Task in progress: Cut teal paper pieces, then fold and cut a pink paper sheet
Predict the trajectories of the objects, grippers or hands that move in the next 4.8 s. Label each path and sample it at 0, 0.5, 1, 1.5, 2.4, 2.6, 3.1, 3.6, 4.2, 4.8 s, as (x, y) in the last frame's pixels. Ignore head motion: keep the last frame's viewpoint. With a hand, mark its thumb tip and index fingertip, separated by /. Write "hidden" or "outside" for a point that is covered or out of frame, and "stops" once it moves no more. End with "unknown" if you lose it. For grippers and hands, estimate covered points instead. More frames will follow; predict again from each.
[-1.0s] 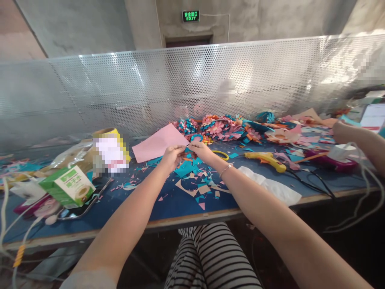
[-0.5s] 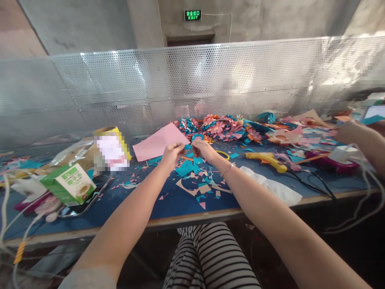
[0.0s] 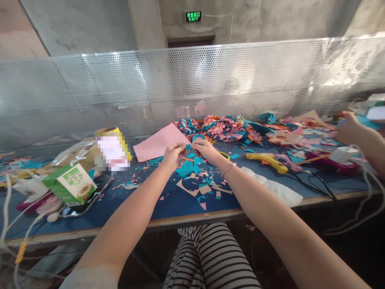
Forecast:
right hand: (191, 145)/(196, 151) (190, 143)/(194, 147) (193, 142)/(195, 146) (189, 146)/(189, 145) (191, 149)/(190, 146) (191, 148)/(190, 145) stops

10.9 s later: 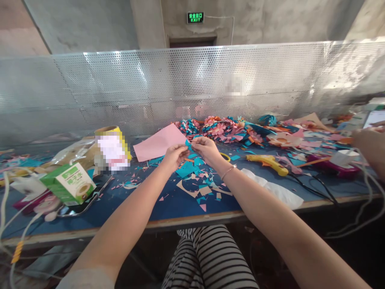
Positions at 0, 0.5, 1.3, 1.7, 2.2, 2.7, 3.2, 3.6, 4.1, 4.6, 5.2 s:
left hand: (189, 147)/(186, 146) (188, 147)/(186, 146) (189, 147)/(186, 146) (191, 146)/(188, 146) (189, 145)/(186, 146) (188, 145)/(185, 146) (189, 145)/(186, 147) (189, 147)/(186, 150) (189, 144)/(185, 147) (189, 146)/(184, 149) (192, 154)/(189, 153)
right hand: (191, 145)/(193, 141) (191, 145)/(193, 141) (191, 148)/(191, 146) (191, 148)/(192, 145) (189, 148)/(190, 147) (188, 147)/(188, 147) (188, 145)/(189, 146) (189, 146)/(189, 146) (188, 146)/(189, 145) (191, 144)/(192, 144) (188, 148)/(186, 144)

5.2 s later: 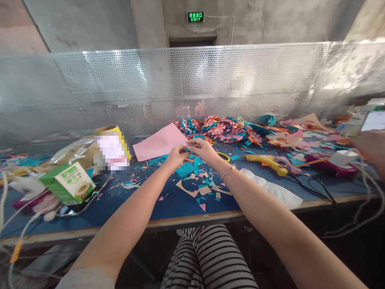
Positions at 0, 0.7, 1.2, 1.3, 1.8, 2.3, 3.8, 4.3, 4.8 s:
larger teal paper piece: hidden hidden hidden hidden hidden hidden (187, 153) (187, 145) (190, 148)
left hand: (191, 154)/(189, 153) (193, 150)/(189, 152) (190, 148)/(187, 150) (189, 148)/(186, 150) (189, 150)/(185, 151) (163, 146)/(159, 147) (182, 148)/(181, 149) (183, 149)/(178, 148) (186, 147)/(184, 147)
right hand: (188, 148)/(186, 144) (189, 146)/(191, 146) (189, 148)/(190, 145) (189, 147)/(190, 146) (190, 150)/(190, 151) (195, 157)/(191, 158) (195, 150)/(190, 143) (193, 147)/(193, 139) (195, 145)/(193, 142)

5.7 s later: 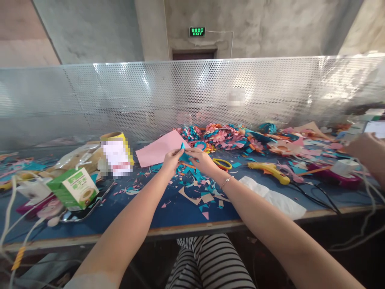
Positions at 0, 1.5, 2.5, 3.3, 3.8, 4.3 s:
larger teal paper piece: (183, 149) (191, 156) (192, 157) (191, 157) (188, 160) (184, 155)
left hand: (185, 148)/(184, 150) (191, 154)/(190, 152) (191, 156)/(191, 154) (190, 156)/(189, 154) (189, 156)/(188, 154) (184, 151)/(183, 150)
right hand: (190, 158)/(181, 152) (192, 150)/(195, 150) (194, 150)/(196, 148) (189, 153)/(196, 157) (188, 160)/(191, 160) (186, 175)/(185, 170)

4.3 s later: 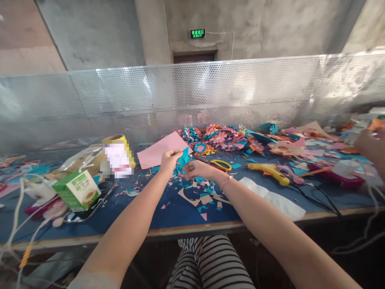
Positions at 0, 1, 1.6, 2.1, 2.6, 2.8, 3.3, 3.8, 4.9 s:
larger teal paper piece: (183, 157) (187, 154) (186, 151) (182, 152) (180, 153) (180, 152) (185, 152) (189, 153) (189, 152)
red and yellow scissors: (214, 164) (214, 164) (214, 164) (209, 165) (209, 165) (210, 164) (200, 155) stops
left hand: (184, 153)/(183, 152) (188, 157)/(183, 149) (188, 154)/(182, 152) (187, 153)/(182, 158) (184, 151)/(181, 156) (184, 151)/(180, 156) (188, 154)/(182, 157) (189, 153)/(185, 158) (191, 156)/(186, 160)
right hand: (185, 177)/(184, 171) (192, 158)/(196, 156) (187, 161)/(192, 157) (213, 166)/(214, 161) (210, 167)/(215, 164) (209, 163)/(216, 164) (190, 157)/(195, 156) stops

